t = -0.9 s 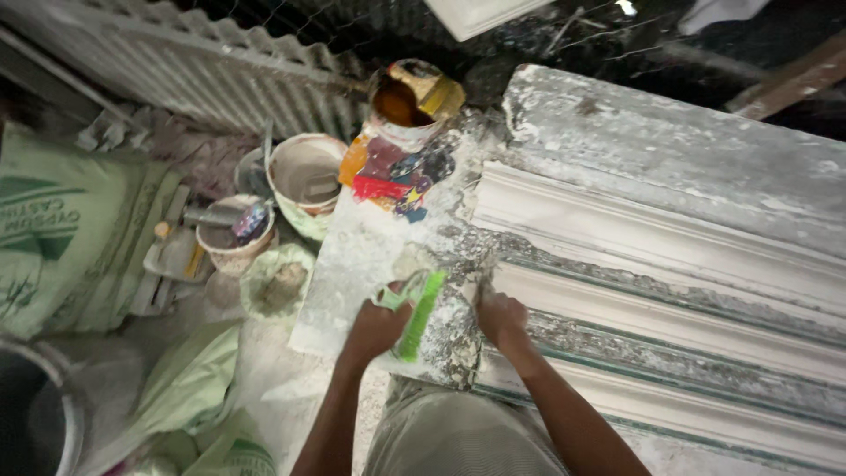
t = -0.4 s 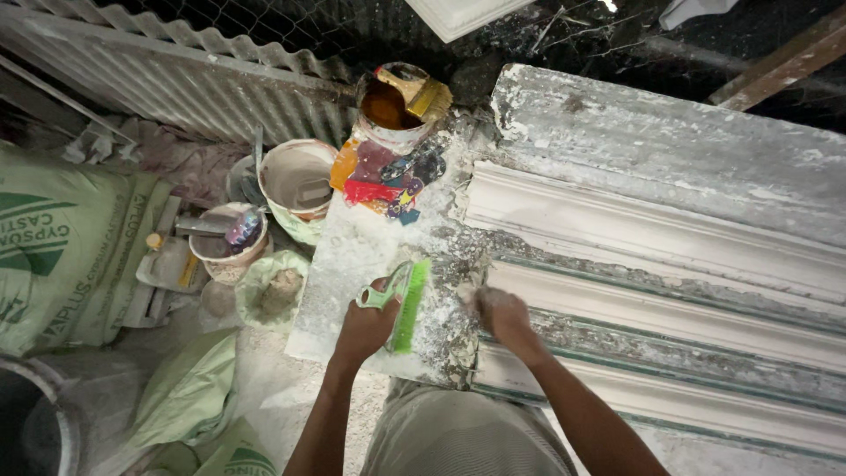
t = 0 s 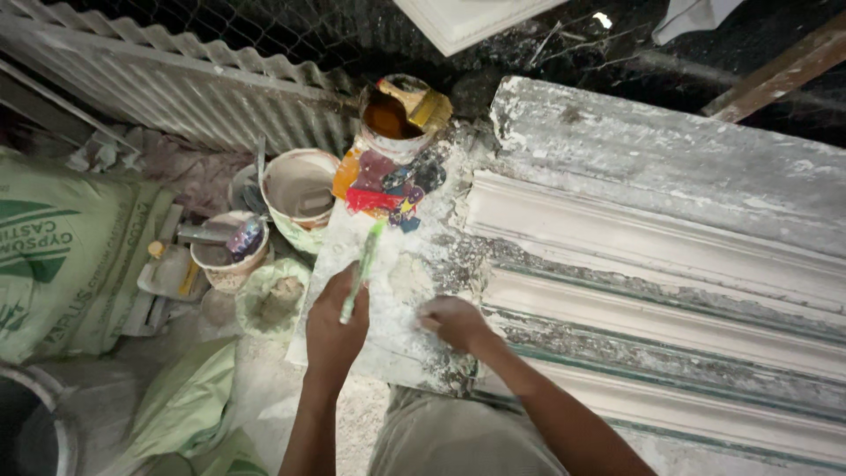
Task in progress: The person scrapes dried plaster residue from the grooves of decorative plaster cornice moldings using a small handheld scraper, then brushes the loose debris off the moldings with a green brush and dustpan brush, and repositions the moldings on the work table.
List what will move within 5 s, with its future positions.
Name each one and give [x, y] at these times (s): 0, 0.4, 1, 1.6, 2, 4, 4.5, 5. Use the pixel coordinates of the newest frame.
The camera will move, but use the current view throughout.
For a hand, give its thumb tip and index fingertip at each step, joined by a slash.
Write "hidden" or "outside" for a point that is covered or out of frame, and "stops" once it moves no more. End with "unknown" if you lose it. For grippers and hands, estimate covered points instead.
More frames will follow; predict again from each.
green hand brush: [364, 268] [476, 308] [798, 159] outside hidden hidden hidden hidden
long green-edged cornice molding: [668, 328] [668, 328] [668, 328] [668, 328] [744, 341] [743, 355] [738, 362] [728, 351]
left hand: [366, 291]/[364, 270] [468, 313]/[465, 295] [730, 163]/[737, 126] outside [514, 290]/[495, 274] [655, 341]/[687, 329] [633, 359]/[650, 333] [618, 355]/[635, 338]
right hand: [416, 319]/[425, 322] [498, 312]/[506, 292] [834, 193]/outside outside [673, 336]/[663, 333] outside outside outside

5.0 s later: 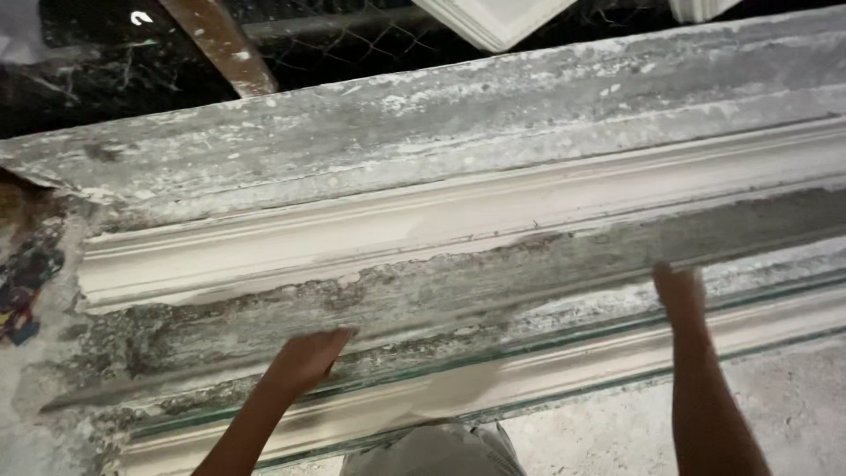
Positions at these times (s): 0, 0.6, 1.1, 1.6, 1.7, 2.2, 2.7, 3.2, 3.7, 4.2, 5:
long green-edged cornice molding: [489, 288] [490, 291] [511, 275] stops
long green-edged cornice molding: [502, 379] [502, 379] [502, 379] [467, 371] [487, 375] [508, 362] [516, 339] [533, 325] [531, 340] [508, 333] [473, 338]
left hand: [326, 359]/[349, 329] [359, 305]/[368, 278] [267, 386]/[264, 380] [158, 436]/[127, 448] [149, 425]/[113, 435] [173, 390]/[137, 387] [407, 396]/[421, 361] [399, 380]/[400, 368] [341, 428]/[343, 405] [384, 370]/[382, 342] [385, 354]/[377, 332]
right hand: [657, 265]/[663, 281] [625, 216]/[664, 214] [573, 344]/[594, 327] [532, 383]/[555, 388] [539, 387]/[548, 394] [541, 363]/[536, 381] [527, 353]/[524, 372] [758, 308]/[749, 300] [714, 337]/[702, 329] [680, 301]/[678, 282] [516, 303]/[514, 289]

